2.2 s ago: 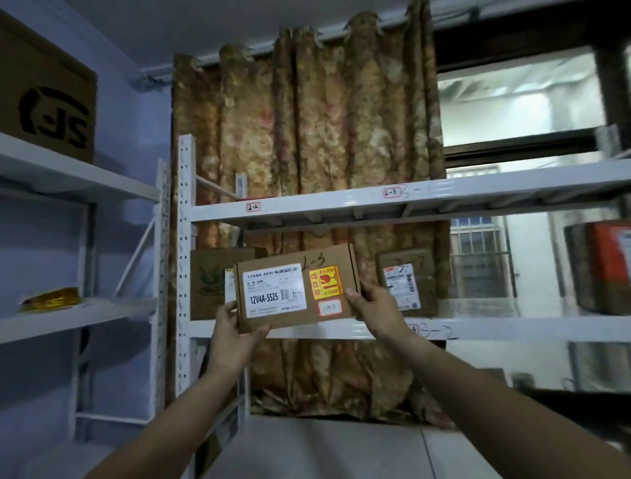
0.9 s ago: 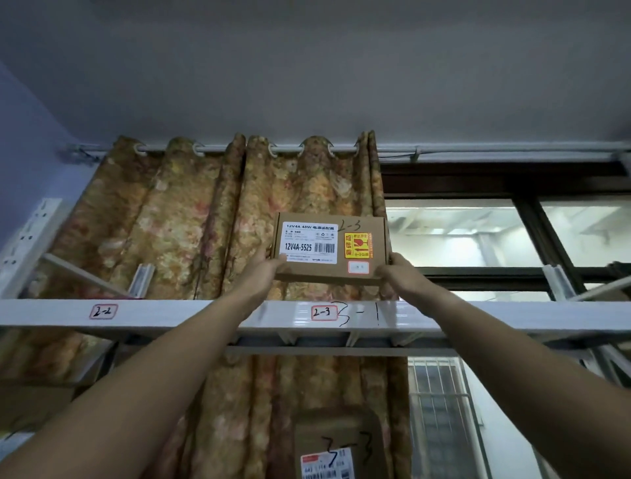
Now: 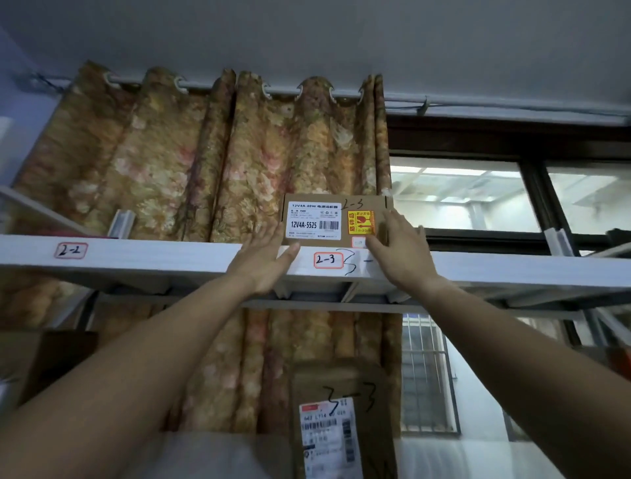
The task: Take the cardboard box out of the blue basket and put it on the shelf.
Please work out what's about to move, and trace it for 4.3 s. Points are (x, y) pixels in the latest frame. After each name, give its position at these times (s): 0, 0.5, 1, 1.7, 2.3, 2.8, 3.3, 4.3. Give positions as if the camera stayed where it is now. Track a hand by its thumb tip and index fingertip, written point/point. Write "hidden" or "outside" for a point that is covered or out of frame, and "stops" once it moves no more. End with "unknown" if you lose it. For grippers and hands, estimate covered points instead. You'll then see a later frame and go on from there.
left hand: (296, 244)/(281, 219) outside/(98, 430) unknown
right hand: (368, 232)/(375, 211) (181, 452)/(175, 403) unknown

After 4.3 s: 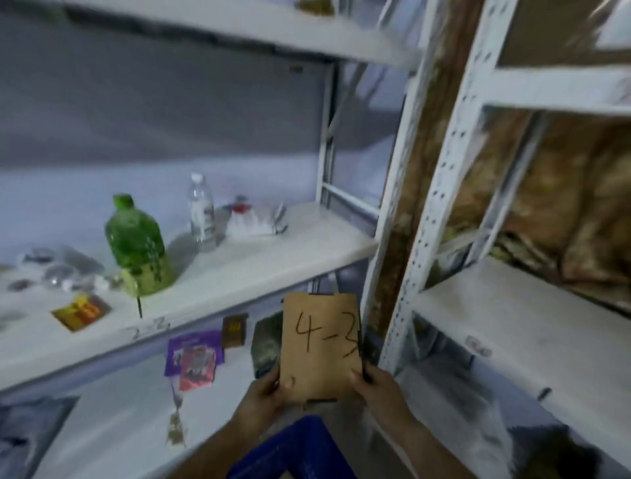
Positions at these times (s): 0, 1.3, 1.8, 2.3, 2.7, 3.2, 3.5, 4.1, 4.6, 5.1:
plain cardboard box marked 4-3: (320, 347) hidden hidden outside outside outside outside stops

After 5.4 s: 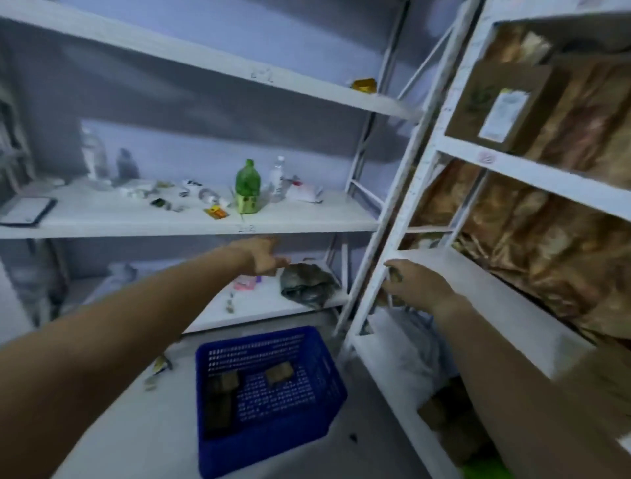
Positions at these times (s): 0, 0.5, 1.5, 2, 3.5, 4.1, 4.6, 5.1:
flat cardboard box with white label, marked 4-4: (218, 412) (218, 412) (216, 414) (231, 410) (348, 178) (504, 142) outside outside
left hand: (293, 261)/(279, 239) (249, 282)/(242, 273) (225, 407)/(209, 407) (224, 402)/(216, 410) (314, 183)/(319, 179) (438, 154)/(448, 137) outside outside
right hand: (379, 282)/(382, 262) (292, 286)/(296, 284) (224, 417)/(226, 420) (235, 404)/(240, 405) (374, 202)/(374, 200) (566, 188)/(564, 171) outside unknown

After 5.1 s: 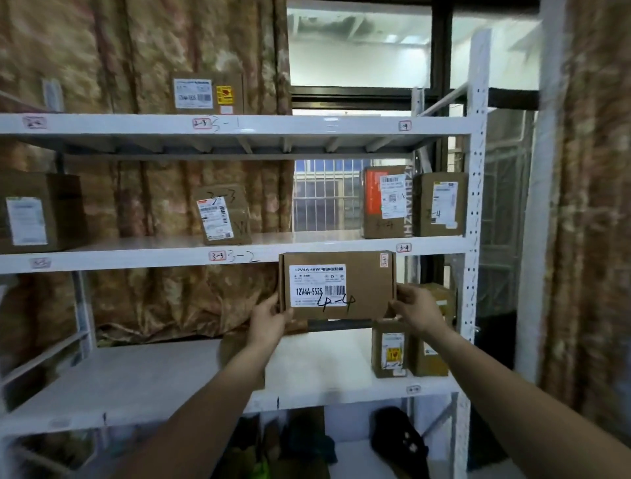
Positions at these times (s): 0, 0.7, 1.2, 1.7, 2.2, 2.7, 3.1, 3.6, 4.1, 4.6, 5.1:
flat cardboard box with white label, marked 4-4: (337, 285) (343, 328) (337, 349) (340, 353) (343, 357) stops
left hand: (291, 313)/(291, 295) (318, 343)/(322, 333) (319, 368)/(313, 356) unknown
right hand: (391, 302)/(381, 291) (373, 347)/(375, 331) (367, 372)/(367, 348) unknown

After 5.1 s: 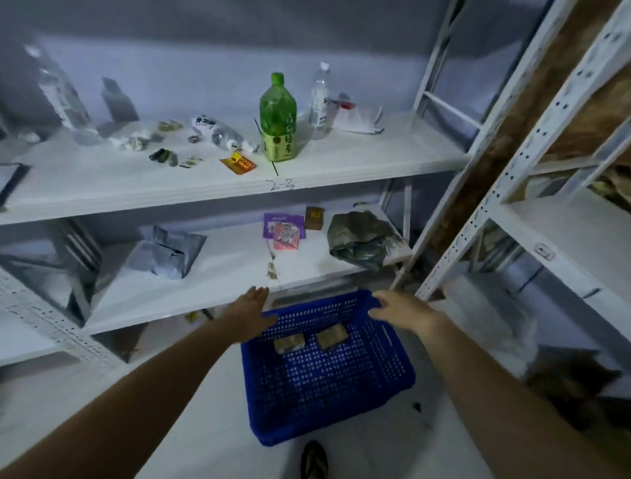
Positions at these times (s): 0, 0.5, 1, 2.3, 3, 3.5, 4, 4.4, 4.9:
small taped cardboard box marked 4-2: (289, 343) (289, 343) (289, 343) (384, 227) outside hidden outside outside (590, 221)
left hand: (280, 312)/(267, 283) (287, 351)/(273, 339) (281, 346)/(274, 347) (369, 233)/(365, 221) outside unknown
right hand: (364, 312)/(368, 308) (329, 354)/(332, 347) (303, 355)/(309, 340) (400, 220)/(412, 212) outside unknown

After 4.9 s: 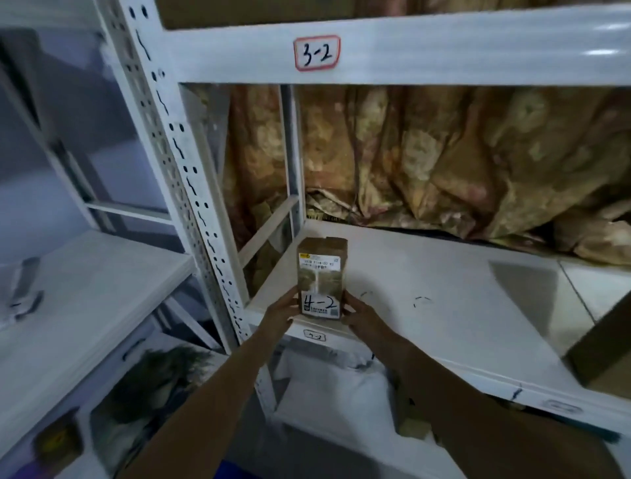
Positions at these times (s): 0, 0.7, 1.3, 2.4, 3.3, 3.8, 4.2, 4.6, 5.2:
small taped cardboard box marked 4-2: (321, 278) (305, 274) stops
small taped cardboard box with white label, marked 4-3: outside outside outside outside outside outside outside (82, 435) hidden
left hand: (298, 312)/(300, 286) (292, 324)/(287, 302) (330, 405)/(272, 317) outside outside outside outside outside unknown
right hand: (337, 326)/(330, 293) (334, 336)/(345, 304) (536, 374)/(496, 284) outside outside outside outside (123, 478)/(125, 447) unknown

